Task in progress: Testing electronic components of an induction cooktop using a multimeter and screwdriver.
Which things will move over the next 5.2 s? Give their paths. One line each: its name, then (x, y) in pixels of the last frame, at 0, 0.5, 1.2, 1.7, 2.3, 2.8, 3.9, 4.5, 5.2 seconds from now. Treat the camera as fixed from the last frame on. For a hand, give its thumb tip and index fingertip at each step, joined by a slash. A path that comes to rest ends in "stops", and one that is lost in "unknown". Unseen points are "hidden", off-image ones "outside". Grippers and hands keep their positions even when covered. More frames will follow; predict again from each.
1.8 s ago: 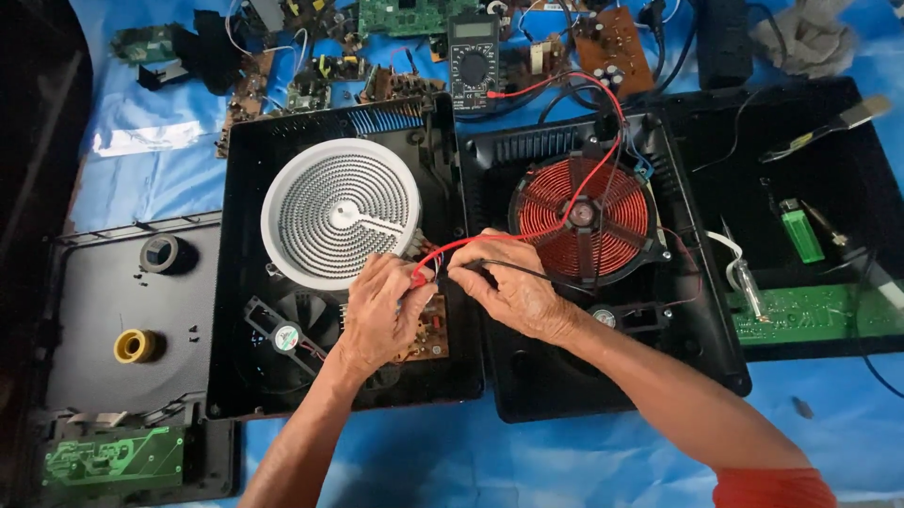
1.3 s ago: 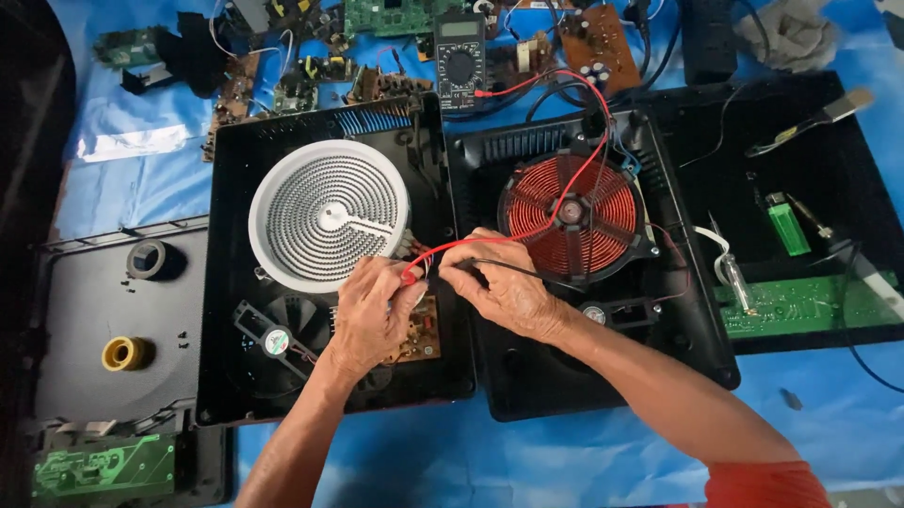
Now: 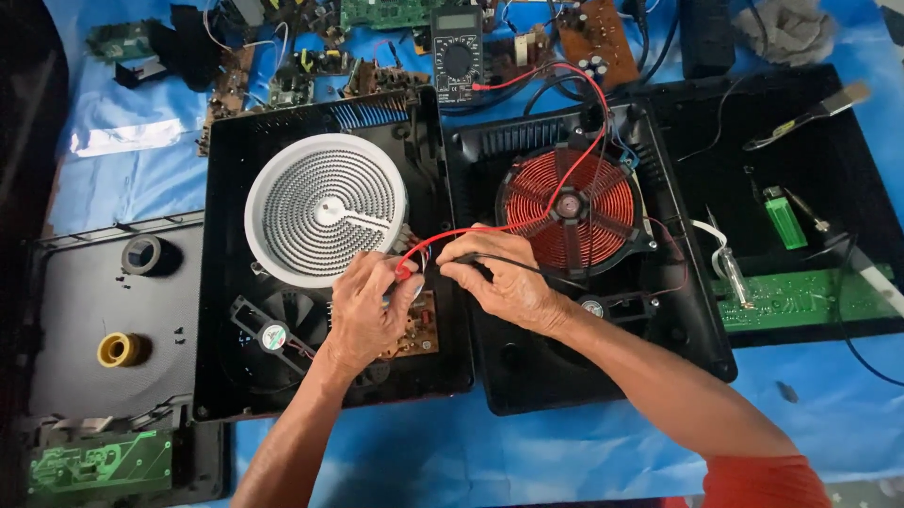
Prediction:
red multimeter probe: (403, 271) (401, 275) (415, 275) (434, 277) (409, 289) (420, 287) (374, 288) (366, 314) (376, 319)
black multimeter probe: (459, 260) (457, 260) (451, 271) (486, 270) (472, 286) (466, 285) (437, 282) (431, 287) (417, 305)
left hand: (420, 272)/(412, 271) (418, 271)/(412, 273) (428, 277)/(415, 282) (447, 280)/(436, 277) (416, 292)/(416, 280) (422, 282)/(420, 281) (379, 282)/(382, 288) (381, 309)/(375, 303) (381, 309)/(379, 306)
right hand: (439, 266)/(437, 262) (441, 265)/(438, 263) (433, 277)/(429, 274) (450, 271)/(458, 266) (459, 298)/(455, 282) (437, 302)/(437, 287) (416, 288)/(411, 279) (410, 294)/(412, 285) (401, 311)/(402, 305)

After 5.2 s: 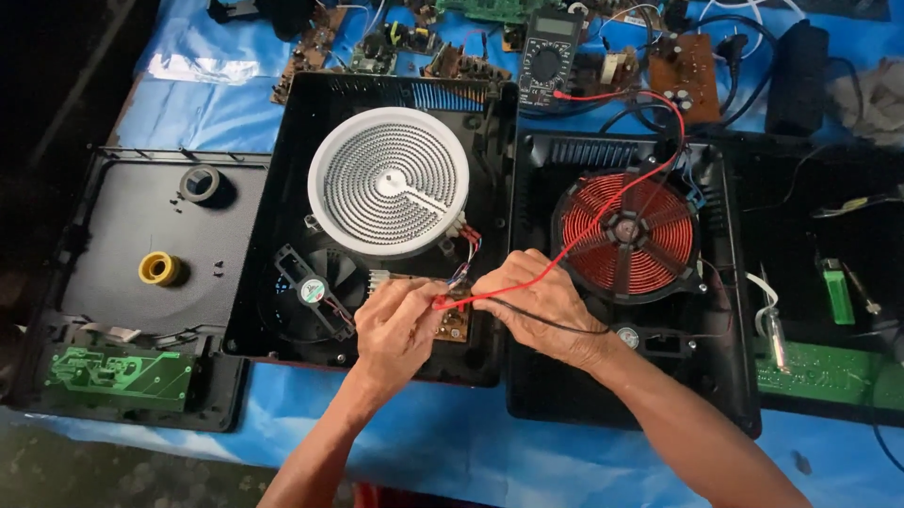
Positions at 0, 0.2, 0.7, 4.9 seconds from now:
red multimeter probe: (439, 303) (437, 301) (430, 300) (505, 320)
black multimeter probe: (487, 299) (497, 277) (508, 277) (509, 303)
left hand: (446, 294)/(445, 291) (448, 292)/(446, 290) (448, 293)/(441, 291) (441, 443)/(448, 418)
right hand: (471, 301)/(471, 295) (479, 282)/(481, 278) (482, 277)/(487, 277) (516, 375)/(504, 330)

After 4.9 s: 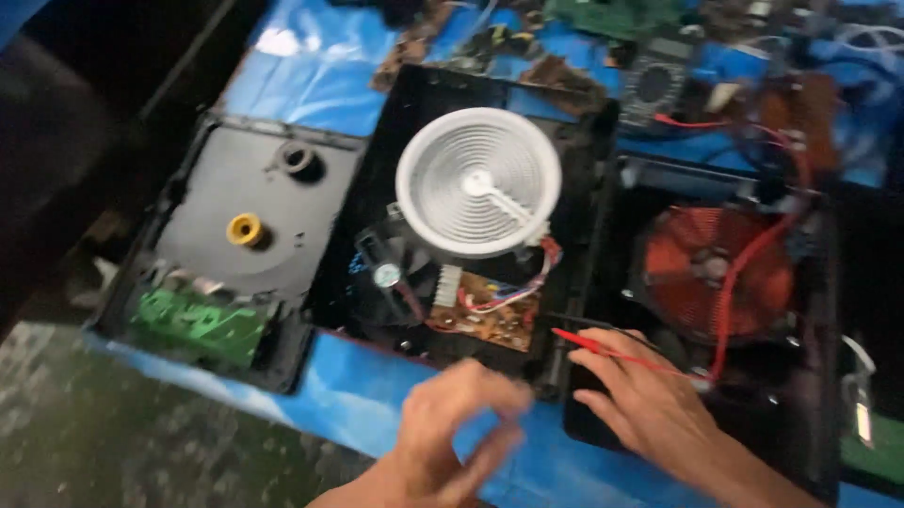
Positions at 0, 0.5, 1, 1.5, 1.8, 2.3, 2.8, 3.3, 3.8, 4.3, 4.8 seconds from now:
red multimeter probe: (579, 340) (605, 333) (556, 271) (582, 233) (571, 225) (573, 234) (575, 234) (570, 226) (568, 225) (544, 265) (529, 267)
black multimeter probe: (586, 323) (610, 340) (596, 279) (618, 242) (620, 245) (610, 251) (610, 254) (625, 259) (582, 299) (577, 298) (555, 312)
left hand: (521, 454)/(535, 430) (574, 347)/(579, 300) (566, 300)/(567, 285) (587, 257)/(575, 248) (587, 244)/(574, 232) (582, 242)/(577, 235) (582, 239)/(572, 238) (581, 238)/(572, 233) (580, 252)/(559, 247) (549, 278)/(535, 273) (530, 281)/(526, 280)
right hand: (583, 399)/(578, 350) (582, 340)/(582, 313) (577, 290)/(577, 271) (600, 240)/(604, 234) (596, 245)/(598, 234) (589, 256)/(592, 248) (591, 252)/(594, 245) (599, 257)/(605, 253) (555, 300)/(548, 298) (550, 300)/(552, 296) (549, 306)/(552, 310)

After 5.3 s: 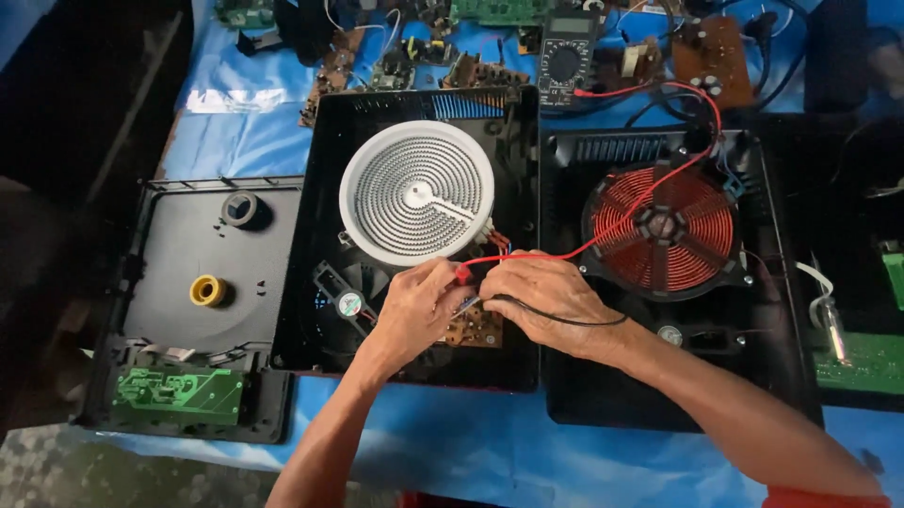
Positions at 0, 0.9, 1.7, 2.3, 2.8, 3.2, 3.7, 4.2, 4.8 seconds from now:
red multimeter probe: (462, 272) (463, 276) (464, 273) (463, 276) (465, 289) (468, 299) (486, 311) (490, 309) (467, 313)
black multimeter probe: (496, 298) (502, 295) (492, 304) (506, 297) (522, 313) (529, 307) (527, 300) (524, 299) (605, 297)
left hand: (469, 284)/(461, 283) (471, 286)/(456, 287) (469, 288)/(461, 285) (473, 286)/(462, 289) (482, 296)/(475, 295) (484, 305)/(481, 302) (487, 317)/(488, 304) (480, 325)/(498, 314) (477, 319)/(469, 306)
right hand: (486, 305)/(482, 300) (484, 303)/(480, 296) (483, 311)/(484, 309) (486, 304)/(487, 300) (499, 319)/(503, 314) (512, 311)/(504, 308) (512, 307)/(515, 298) (514, 302)/(519, 293) (586, 311)/(589, 301)

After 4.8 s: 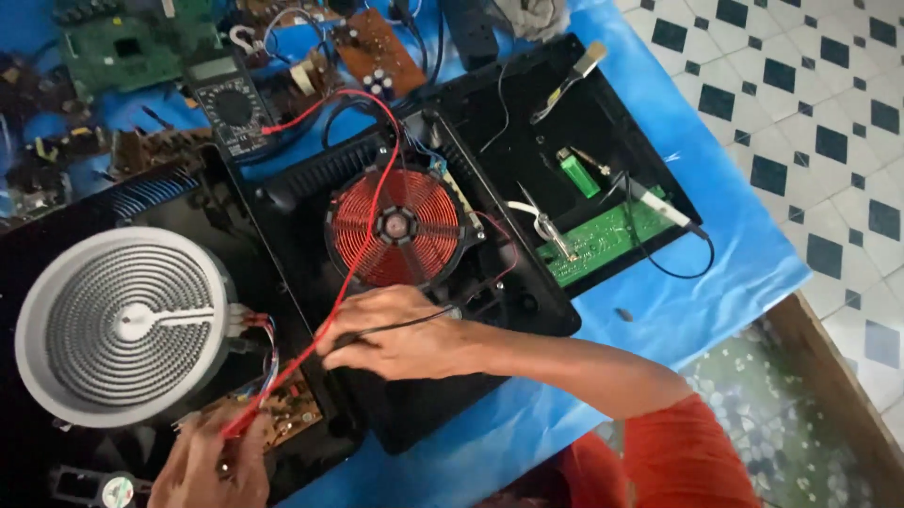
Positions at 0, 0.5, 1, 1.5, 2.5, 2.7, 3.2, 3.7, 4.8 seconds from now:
red multimeter probe: (240, 425) (319, 333) (425, 285) (416, 285) (444, 308) (450, 307) (459, 305) (465, 318) (452, 332)
black multimeter probe: (346, 340) (497, 236) (535, 246) (537, 230) (538, 281) (526, 294) (529, 297) (536, 294) (526, 304)
left hand: (257, 421)/(237, 417) (350, 331)/(335, 315) (434, 295)/(432, 277) (435, 292)/(427, 280) (454, 319)/(449, 305) (460, 318)/(462, 303) (472, 301)/(472, 291) (465, 320)/(474, 303) (453, 330)/(457, 313)
right hand: (334, 365)/(332, 353) (487, 248)/(478, 242) (509, 254)/(512, 246) (526, 233)/(529, 226) (520, 287)/(525, 279) (512, 301)/(517, 289) (515, 299)/(516, 293) (518, 295)/(523, 285) (506, 306)/(512, 297)

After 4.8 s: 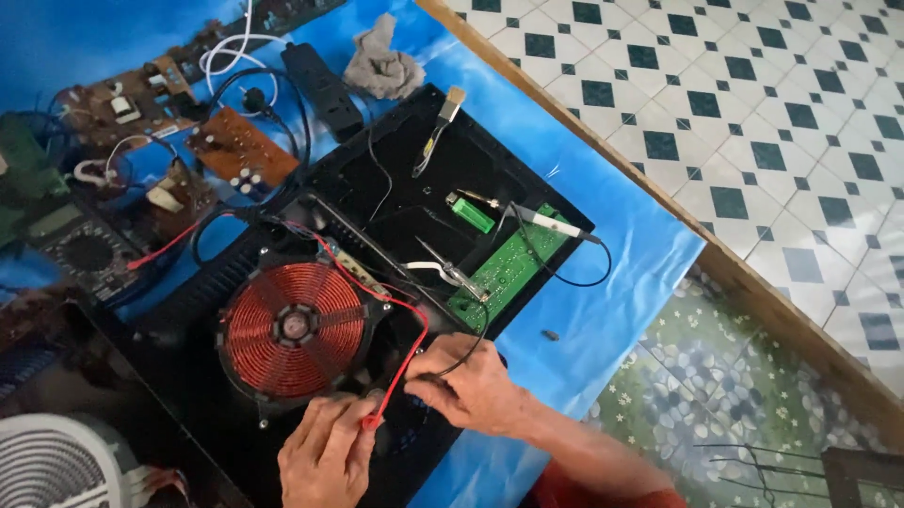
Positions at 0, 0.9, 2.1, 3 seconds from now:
red multimeter probe: (371, 422) (223, 438) (254, 451) (268, 441)
black multimeter probe: (428, 378) (378, 299) (255, 214) (265, 187)
left hand: (375, 417)/(371, 401) (259, 421)/(238, 417) (270, 426)/(260, 412) (282, 422)/(272, 409)
right hand: (409, 386)/(411, 376) (403, 305)/(391, 297) (247, 223)/(241, 215) (254, 194)/(250, 201)

